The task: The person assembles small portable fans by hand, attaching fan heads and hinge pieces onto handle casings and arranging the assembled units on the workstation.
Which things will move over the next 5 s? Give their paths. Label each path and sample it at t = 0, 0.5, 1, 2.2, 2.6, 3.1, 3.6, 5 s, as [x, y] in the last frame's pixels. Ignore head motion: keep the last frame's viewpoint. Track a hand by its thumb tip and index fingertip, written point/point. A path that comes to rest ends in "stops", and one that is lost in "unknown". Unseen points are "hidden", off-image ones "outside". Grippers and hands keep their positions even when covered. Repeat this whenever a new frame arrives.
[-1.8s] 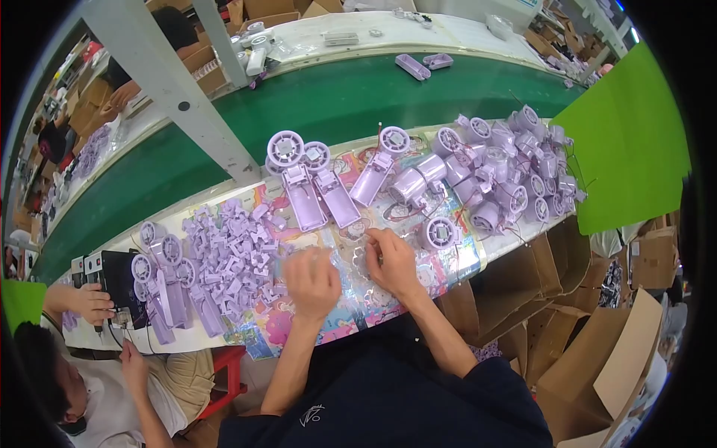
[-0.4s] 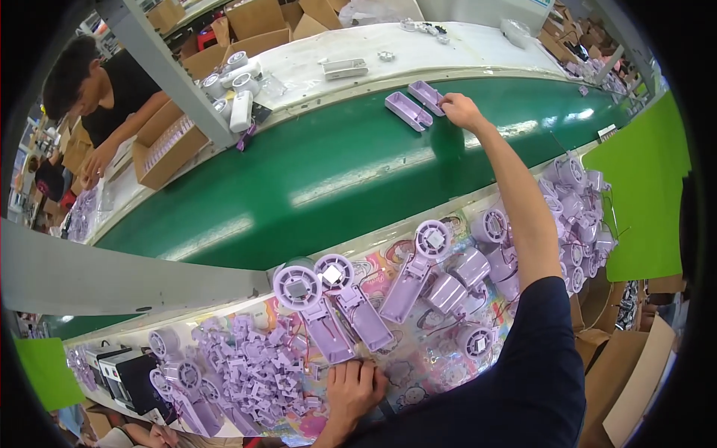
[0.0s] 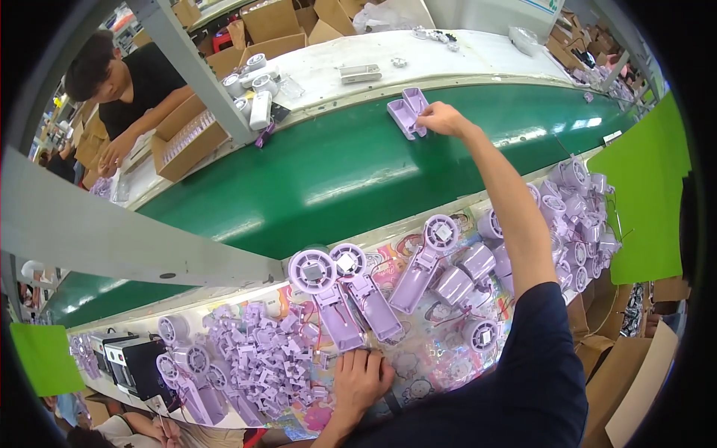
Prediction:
purple handle casing: [403, 119] [380, 140] [377, 138] [374, 379] [391, 381] [383, 389] [373, 391] [387, 393]
purple handle casing: [417, 104] [393, 113] [388, 121] [405, 354] stops
purple fan head with wires: [481, 334] [481, 334] [481, 334] [477, 332] [481, 340] [485, 348] [470, 381] [428, 392]
left hand: [384, 361]/[378, 357] [382, 353]/[378, 349] [386, 353]/[380, 350] [370, 398]/[364, 394] [391, 392]/[386, 372] [385, 398]/[382, 374] [387, 404]/[381, 376] [404, 405]/[401, 379]
right hand: [420, 124]/[425, 122] [400, 142]/[411, 143] [399, 135]/[401, 135] [462, 335]/[478, 316] [466, 355]/[466, 345] [474, 349]/[487, 331] [474, 387]/[472, 367] [436, 401]/[410, 401]

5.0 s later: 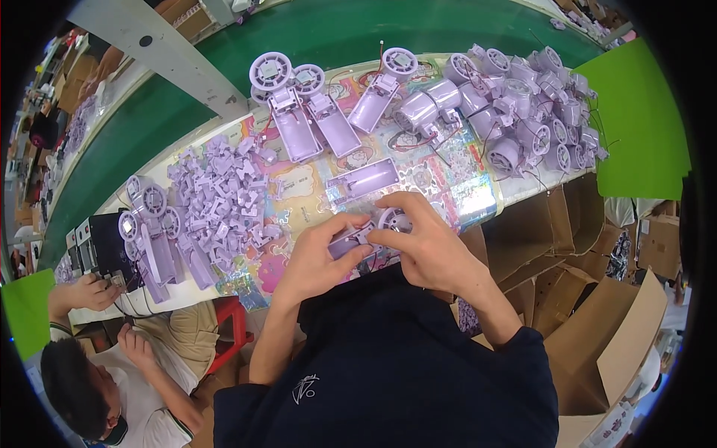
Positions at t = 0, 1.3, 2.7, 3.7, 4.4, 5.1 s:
purple handle casing: [350, 241] [360, 95] [356, 116] stops
purple handle casing: [363, 180] [363, 180] [349, 207] [365, 231] [359, 219] [362, 227]
purple fan head with wires: [393, 223] [384, 63] stops
purple fan head with wires: [416, 111] [416, 111] [421, 172] [409, 211] [406, 202] [411, 201]
left hand: [368, 253]/[365, 220] [361, 92]/[348, 79] [361, 214]/[337, 178] [367, 250]/[376, 203] [374, 229]/[374, 201] [374, 226]/[374, 204]
right hand: [406, 248]/[374, 237] [409, 184]/[411, 172] [437, 183]/[412, 143] [390, 238]/[405, 186] [384, 227]/[403, 176] [392, 229]/[402, 176]

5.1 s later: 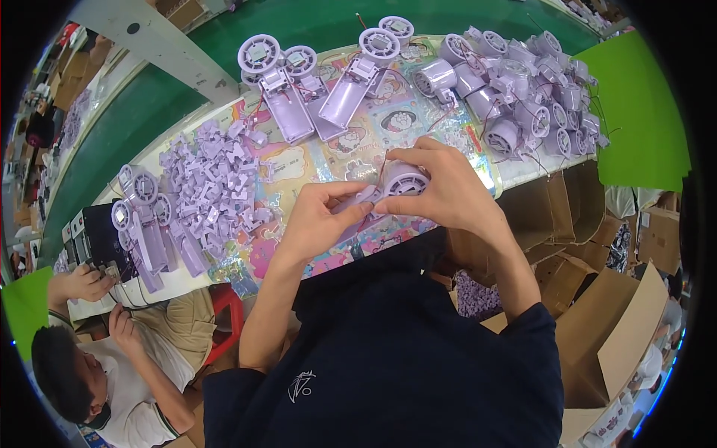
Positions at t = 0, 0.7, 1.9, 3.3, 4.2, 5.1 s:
purple handle casing: [355, 209] [368, 209] [346, 178] [387, 132] [378, 137] [378, 137]
purple fan head with wires: [404, 181] [411, 176] [361, 108] [407, 90] stops
left hand: [367, 209]/[367, 186] [383, 207]/[381, 177] [347, 151]/[333, 126] [384, 158]/[383, 135] [335, 218]/[333, 209] [328, 219]/[328, 210]
right hand: [385, 210]/[395, 157] [385, 180]/[401, 144] [402, 165]/[404, 161] [402, 167]/[409, 132] [421, 133]/[426, 133] [415, 134]/[420, 134]

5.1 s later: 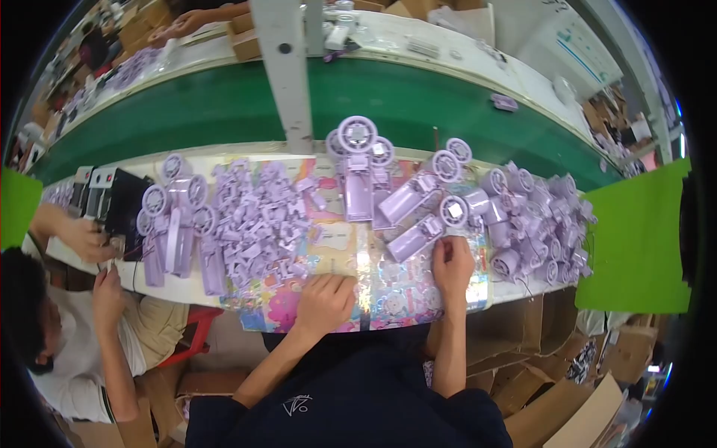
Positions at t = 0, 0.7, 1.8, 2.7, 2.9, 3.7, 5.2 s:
purple handle casing: [504, 102] [504, 102] [482, 93] [408, 208] [378, 281] [377, 277] [384, 300]
purple fan head with wires: [476, 203] [476, 203] [476, 203] [476, 203] [476, 203] [470, 211] [424, 293]
left hand: [347, 289]/[351, 282] [347, 288]/[352, 281] [349, 297]/[348, 291] [336, 295]/[332, 285] [348, 301]/[340, 279] [352, 286]/[344, 267] [362, 313]/[372, 274]
right hand: [439, 241]/[443, 242] [441, 243]/[445, 244] [466, 112]/[474, 97] [412, 242]/[417, 231] [383, 297]/[384, 286] [479, 223]/[471, 200] [413, 304]/[417, 270]

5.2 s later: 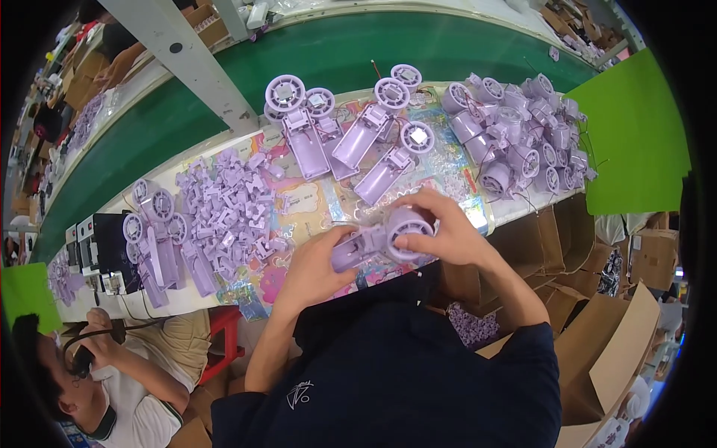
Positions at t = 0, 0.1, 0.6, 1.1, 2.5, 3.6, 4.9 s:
purple handle casing: [383, 176] [383, 176] [383, 176] [383, 176] [383, 176] [383, 176] [440, 165]
purple fan head with wires: [417, 138] [417, 138] [417, 138] [417, 138] [417, 138] [417, 138] [438, 121]
purple handle casing: [356, 250] [356, 253] [358, 259] [345, 256] [347, 266] [340, 247] [423, 154]
purple fan head with wires: [409, 233] [410, 232] [399, 246] [396, 244] [388, 241] [368, 216] [409, 118]
left hand: [354, 271]/[352, 228] [355, 274]/[354, 230] [365, 274]/[357, 239] [365, 267]/[358, 235] [374, 272]/[369, 246] [362, 245]/[357, 222] [409, 205]/[404, 182]
right hand: [398, 247]/[395, 210] [400, 244]/[398, 209] [390, 254]/[390, 218] [387, 255]/[388, 214] [380, 256]/[376, 214] [412, 208]/[414, 210] [445, 170]/[448, 172]

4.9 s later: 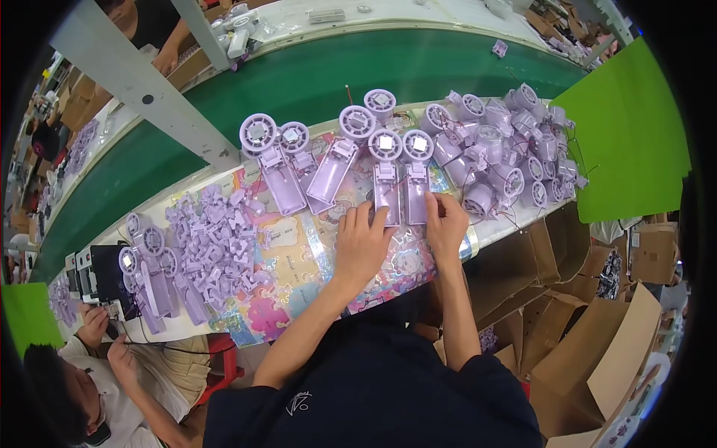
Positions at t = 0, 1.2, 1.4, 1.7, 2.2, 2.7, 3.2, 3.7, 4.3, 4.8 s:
purple handle casing: [333, 171] [362, 127] [359, 125] [357, 129] [364, 89] [351, 243] [351, 267] [350, 271] [343, 277] [340, 278]
purple fan head with wires: [357, 123] [331, 92] [325, 89] [317, 91] [335, 39] [354, 172] [348, 194] [397, 202] [370, 233] [361, 237]
purple handle casing: [385, 195] [369, 191] stops
left hand: [391, 232]/[385, 209] [383, 231]/[387, 210] [383, 229]/[388, 212] [383, 229]/[386, 212] [388, 230]/[389, 212] [361, 236]/[339, 199] [355, 252]/[347, 225] [353, 258]/[347, 231] [349, 267]/[349, 235] [352, 266]/[351, 238]
right hand: [427, 194]/[431, 195] [328, 115]/[333, 76] [324, 110]/[326, 76] [324, 105]/[318, 82] [363, 53]/[356, 35] [360, 208]/[382, 129] [371, 203]/[383, 155] [419, 187]/[398, 167] [358, 231]/[375, 197] [345, 236]/[368, 202]

